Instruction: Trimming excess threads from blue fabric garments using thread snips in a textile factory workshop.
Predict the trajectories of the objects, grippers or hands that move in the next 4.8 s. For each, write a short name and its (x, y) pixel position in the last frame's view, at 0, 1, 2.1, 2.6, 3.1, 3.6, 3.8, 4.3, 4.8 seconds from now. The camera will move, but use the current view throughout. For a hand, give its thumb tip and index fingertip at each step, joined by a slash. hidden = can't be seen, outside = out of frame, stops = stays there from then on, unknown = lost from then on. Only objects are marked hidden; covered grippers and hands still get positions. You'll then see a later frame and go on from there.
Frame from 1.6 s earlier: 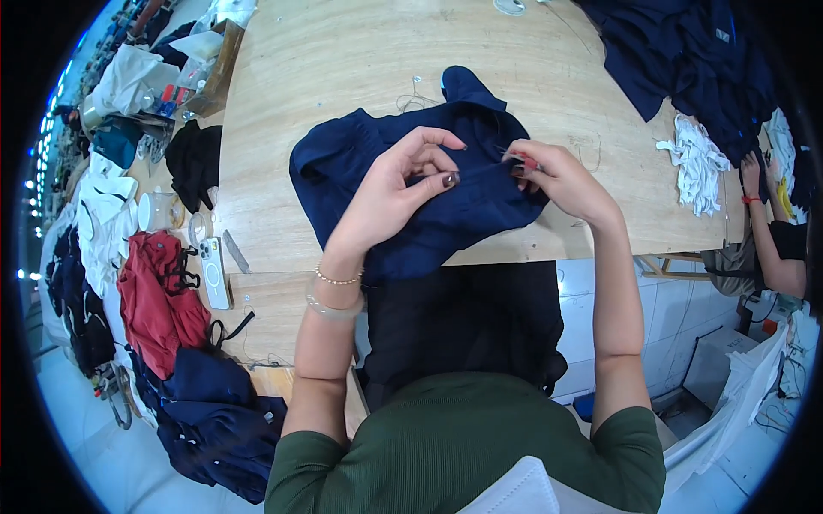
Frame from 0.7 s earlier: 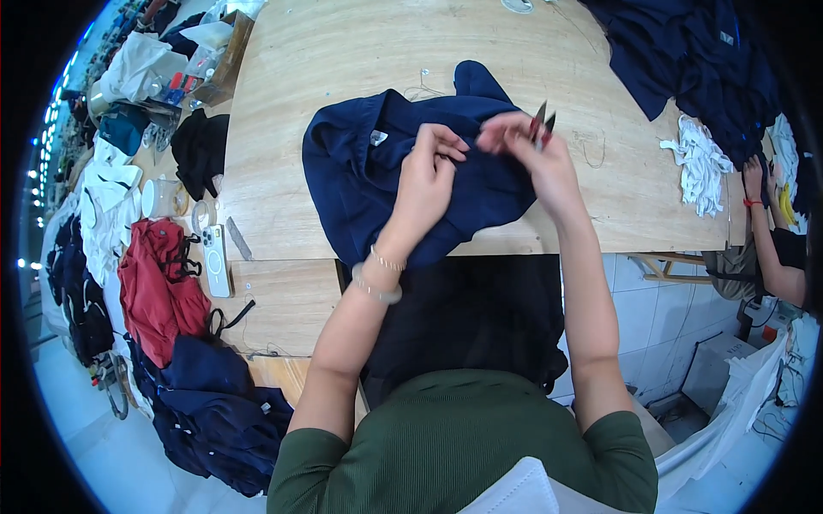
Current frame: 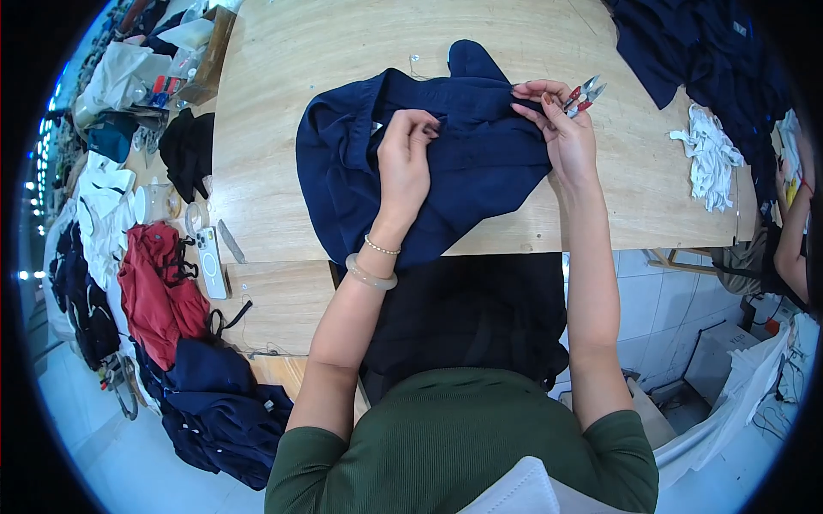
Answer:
navy blue garment with white label: (418, 161) (422, 160) (434, 156) (435, 154) (432, 154) stops
red and silver thread snips: (577, 100) (573, 98) (627, 113) (527, 172) (528, 168) (533, 161) (535, 158) (539, 149) (560, 140)
left hand: (428, 127)/(435, 122) (417, 95)/(427, 101) (435, 112)/(445, 108) (441, 123)/(451, 120) (443, 126)/(454, 124) (440, 128)/(451, 125) (443, 129)/(454, 126) (448, 140)/(456, 138) (398, 108)/(409, 104)
right hand: (547, 93)/(530, 85) (543, 92)/(526, 86) (600, 108)/(581, 102) (547, 151)/(520, 189) (547, 147)/(519, 183) (551, 147)/(529, 179) (554, 146)/(533, 178) (563, 139)/(537, 163) (560, 135)/(549, 115)

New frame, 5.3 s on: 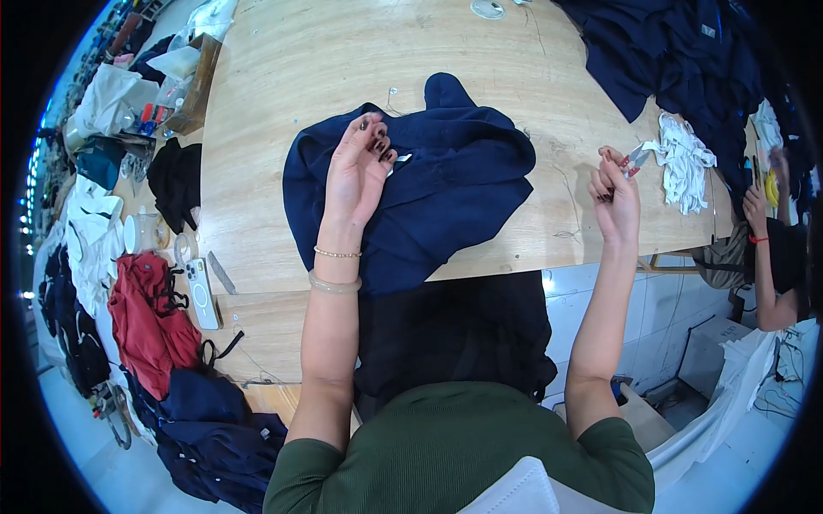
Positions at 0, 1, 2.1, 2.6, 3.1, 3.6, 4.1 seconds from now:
red and silver thread snips: (633, 163) hidden (730, 445) (742, 423) (614, 241) (518, 165) (505, 163)
right hand: (607, 156)/(596, 149) (732, 360)/(731, 349) (753, 419)/(766, 428) unknown

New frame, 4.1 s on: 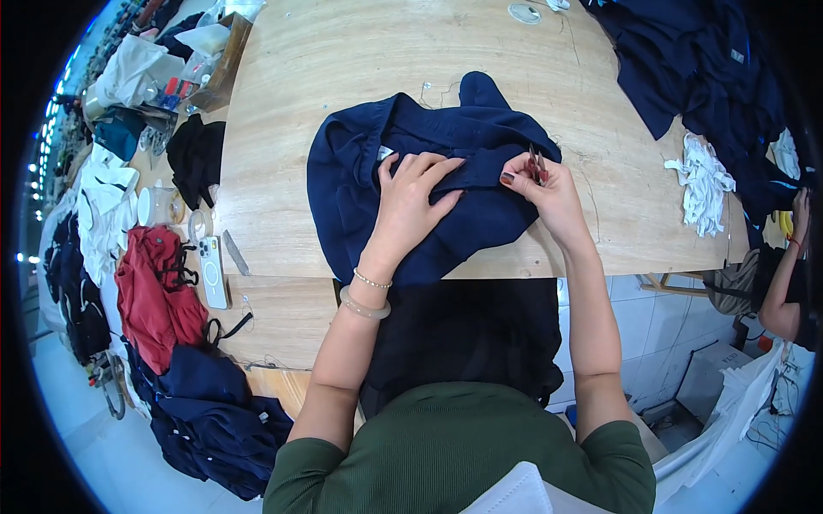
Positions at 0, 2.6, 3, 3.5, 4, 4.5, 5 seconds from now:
red and silver thread snips: (536, 168) (550, 139) (537, 152) (511, 191) (510, 187) (503, 186) (515, 181)
left hand: (457, 196)/(458, 166) (407, 131)/(401, 135) (463, 171)/(457, 159) (461, 164)/(453, 157) unknown
right hand: (504, 181)/(506, 179) (525, 135)/(514, 145) (538, 159)/(533, 160) (509, 192)/(515, 197) (507, 187)/(513, 194) (499, 186)/(507, 192) (512, 185)/(521, 188)

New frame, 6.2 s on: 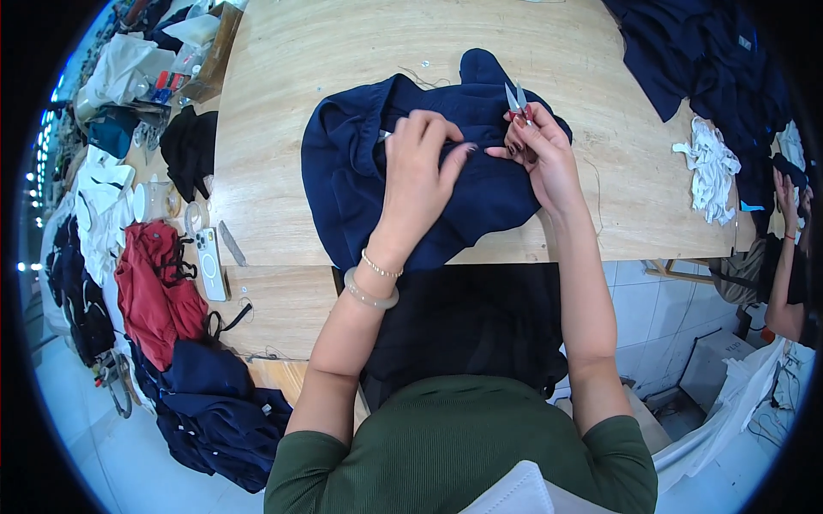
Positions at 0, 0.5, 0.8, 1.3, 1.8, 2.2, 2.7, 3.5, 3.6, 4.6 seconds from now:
left hand: (471, 158)/(456, 143) (405, 117)/(407, 120) (482, 174)/(474, 159) (473, 161)/(470, 149) (473, 171)/(471, 158) (471, 167)/(465, 149) (412, 123)/(402, 115) (450, 152)/(439, 136) (465, 166)/(455, 147) (464, 161)/(464, 157)

